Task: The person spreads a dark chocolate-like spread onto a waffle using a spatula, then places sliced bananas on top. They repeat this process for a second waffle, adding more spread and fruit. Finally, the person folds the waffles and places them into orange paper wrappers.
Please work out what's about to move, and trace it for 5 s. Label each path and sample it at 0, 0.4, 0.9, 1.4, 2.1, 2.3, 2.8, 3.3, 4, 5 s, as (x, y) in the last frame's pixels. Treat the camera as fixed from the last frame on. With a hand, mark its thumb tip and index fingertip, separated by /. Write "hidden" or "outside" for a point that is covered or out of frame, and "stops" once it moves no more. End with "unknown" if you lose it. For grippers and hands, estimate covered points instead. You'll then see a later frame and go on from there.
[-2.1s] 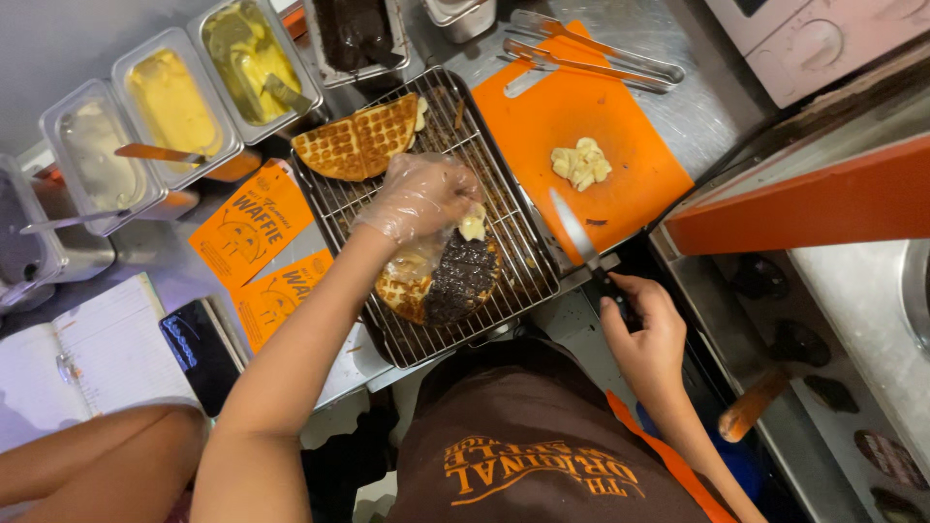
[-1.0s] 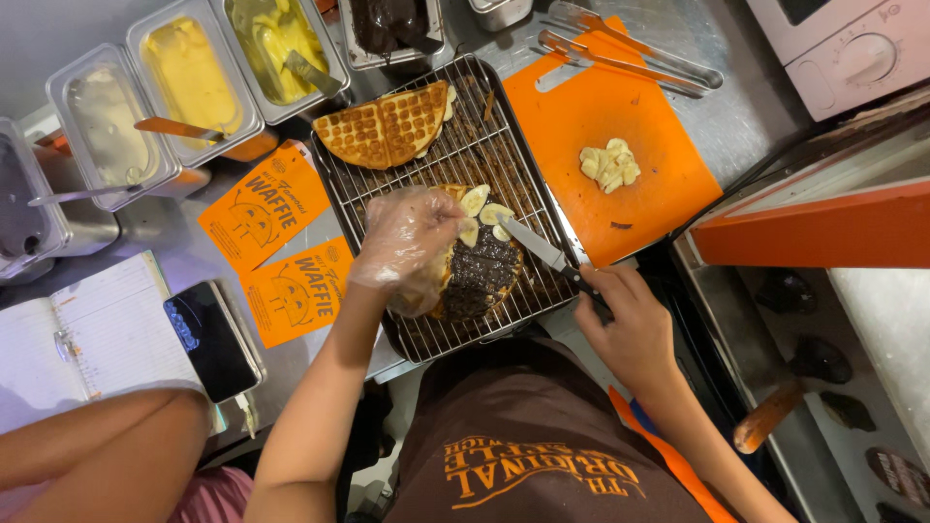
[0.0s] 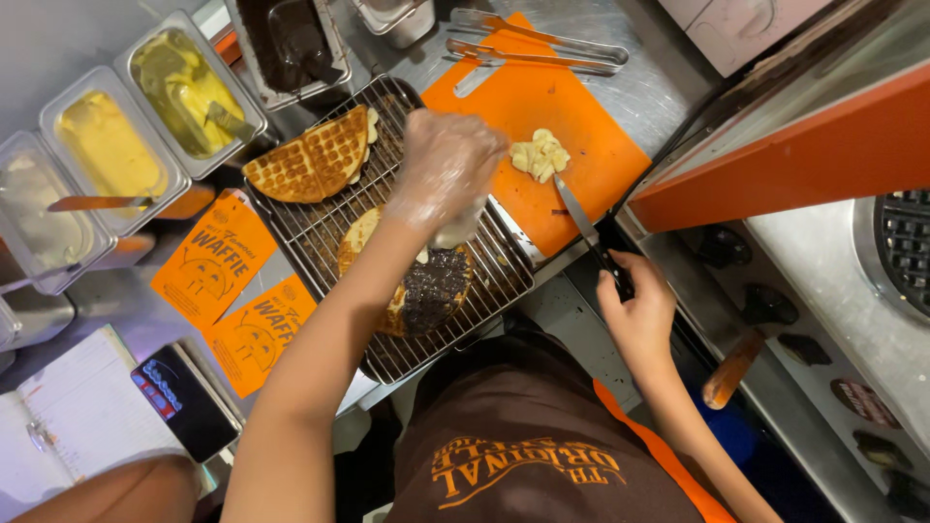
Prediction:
black-handled kitchen knife: (590, 235) (592, 230) (600, 241) (595, 248) (518, 283) (517, 278) (503, 279) (498, 290) (585, 233) (573, 233)
banana slices: (539, 154) (550, 160) (562, 163) (542, 151) stops
left hand: (495, 154)/(505, 153) (553, 139)/(553, 140) (558, 145)/(565, 135) (518, 147)/(510, 129) (420, 245)/(430, 232) (409, 259)/(425, 244) (394, 273)/(408, 252) (407, 274)/(424, 251) (529, 168)/(522, 147) (415, 121)/(427, 116)
right hand: (604, 272)/(614, 254) (602, 266)/(612, 246) (615, 283)/(624, 265) (610, 290)/(619, 270) (545, 314)/(545, 287) (546, 311)/(544, 283) (534, 312)/(530, 285) (528, 316)/(523, 291) (605, 272)/(613, 253) (597, 281)/(602, 257)

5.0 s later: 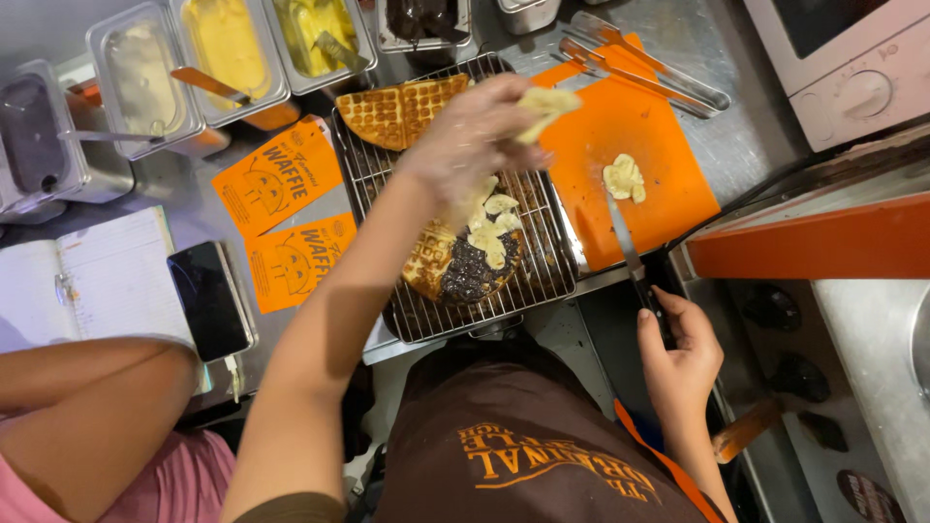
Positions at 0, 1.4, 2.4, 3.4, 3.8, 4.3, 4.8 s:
black-handled kitchen knife: (634, 263) (529, 294) (519, 301) (631, 278) (646, 263) (648, 258) (621, 251)
left hand: (541, 112)/(547, 113) (459, 253)/(453, 250) (446, 278)/(436, 279) (464, 259)/(462, 259) (593, 182)/(597, 183) (550, 158)/(571, 148) (590, 227)/(588, 202)
right hand: (644, 313)/(654, 293) (559, 328)/(558, 298) (553, 337)/(548, 309) (644, 322)/(654, 302) (651, 298)/(664, 280) (656, 301)/(668, 283) (631, 286)/(641, 269)

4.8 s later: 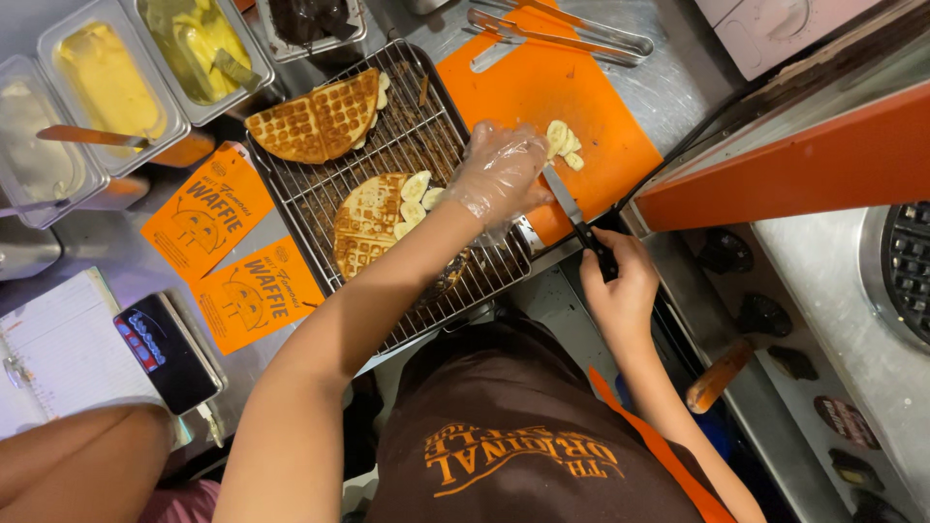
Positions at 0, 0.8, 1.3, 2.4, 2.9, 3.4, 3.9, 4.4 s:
black-handled kitchen knife: (575, 218) (542, 288) (504, 283) (608, 229) (612, 213) (614, 212) (587, 235) (520, 274)
left hand: (540, 198)/(534, 172) (429, 248)/(435, 255) (407, 268)/(410, 288) (458, 246)/(472, 224) (568, 170)/(591, 134) (560, 150)/(550, 143) (460, 219)/(455, 212) (455, 224)/(462, 214)
right hand: (591, 253)/(598, 234) (572, 320)/(571, 293) (535, 316)/(532, 288) (619, 268)/(631, 247) (623, 253)/(632, 233) (626, 251)/(636, 230) (607, 277)/(616, 256) (547, 310)/(549, 283)

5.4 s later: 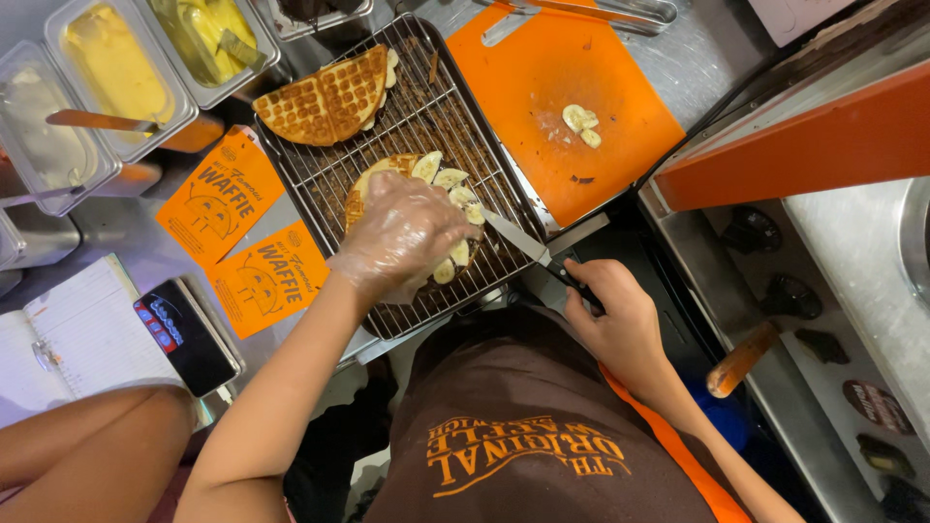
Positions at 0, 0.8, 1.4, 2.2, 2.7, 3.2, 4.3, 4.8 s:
black-handled kitchen knife: (542, 257) (621, 208) (612, 205) (605, 217) (612, 188) (580, 208) (470, 231) (529, 246)
banana slices: (581, 123) (581, 123) (585, 124) (580, 119) (580, 119) (535, 133) (425, 211) (415, 216)
left hand: (466, 232)/(469, 240) (549, 127)/(562, 109) (557, 154)/(585, 143) (448, 233)/(456, 236) (510, 151)/(493, 167) (517, 138)/(530, 81) (411, 205)/(442, 187) (450, 202)/(446, 205)
right hand: (570, 294)/(569, 266) (624, 252)/(635, 231) (624, 242)/(634, 221) (622, 255)/(632, 234) (619, 225)/(630, 205) (609, 243)/(619, 217) (528, 254)/(523, 226) (588, 271)/(586, 246)

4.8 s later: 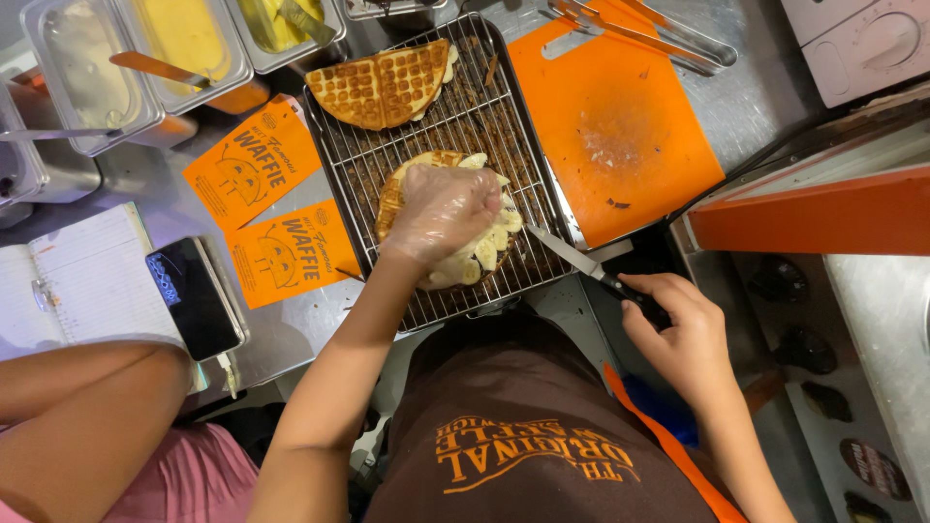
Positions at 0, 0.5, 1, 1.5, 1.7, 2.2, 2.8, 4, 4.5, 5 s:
black-handled kitchen knife: (596, 272) (585, 248) (588, 165) (578, 145) (568, 145) (561, 130) (464, 157) stops
waffle with chocolate spread: (445, 218) (443, 219) (449, 215) (482, 221) (477, 217) (461, 222) (353, 256) stops
left hand: (496, 213)/(490, 215) (410, 219)/(369, 202) (420, 221)/(399, 188) (515, 294)/(502, 228) (522, 268)/(513, 212) (534, 251)/(528, 189) (67, 290)/(77, 333) outside outside outside
right hand: (626, 303)/(627, 277) (613, 284)/(619, 260) (605, 206)/(612, 184) (596, 188)/(601, 161) (587, 184)/(591, 161) (580, 153)/(583, 125) (343, 368)/(333, 291) outside outside outside

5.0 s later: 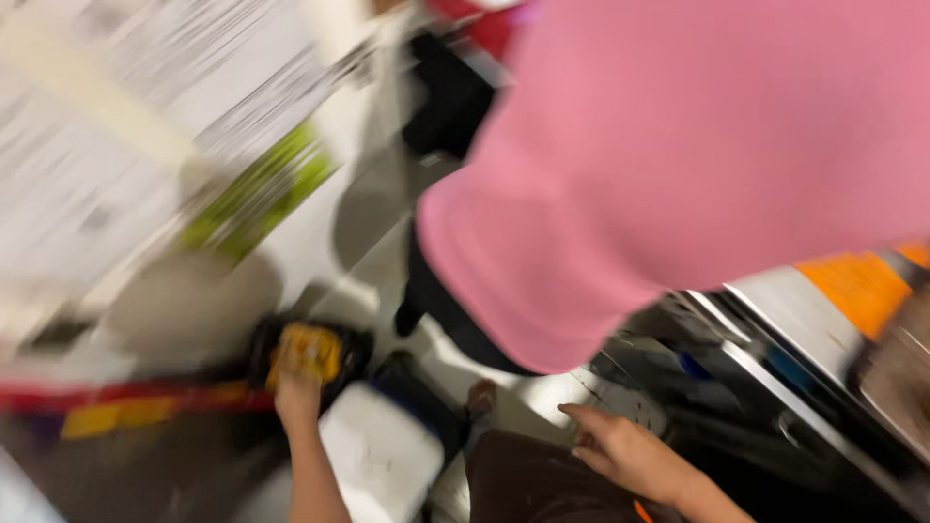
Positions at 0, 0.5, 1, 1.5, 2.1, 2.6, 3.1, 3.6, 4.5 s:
orange paper waffle wrapper: (853, 291) (853, 291) (853, 291) (829, 230) (777, 253) outside outside outside outside
left hand: (311, 350)/(288, 338) (583, 324)/(613, 331) (741, 283)/(738, 282) (756, 251)/(744, 214) (729, 285)/(695, 247) outside outside outside outside
right hand: (577, 446)/(566, 414) outside outside outside outside outside outside outside outside

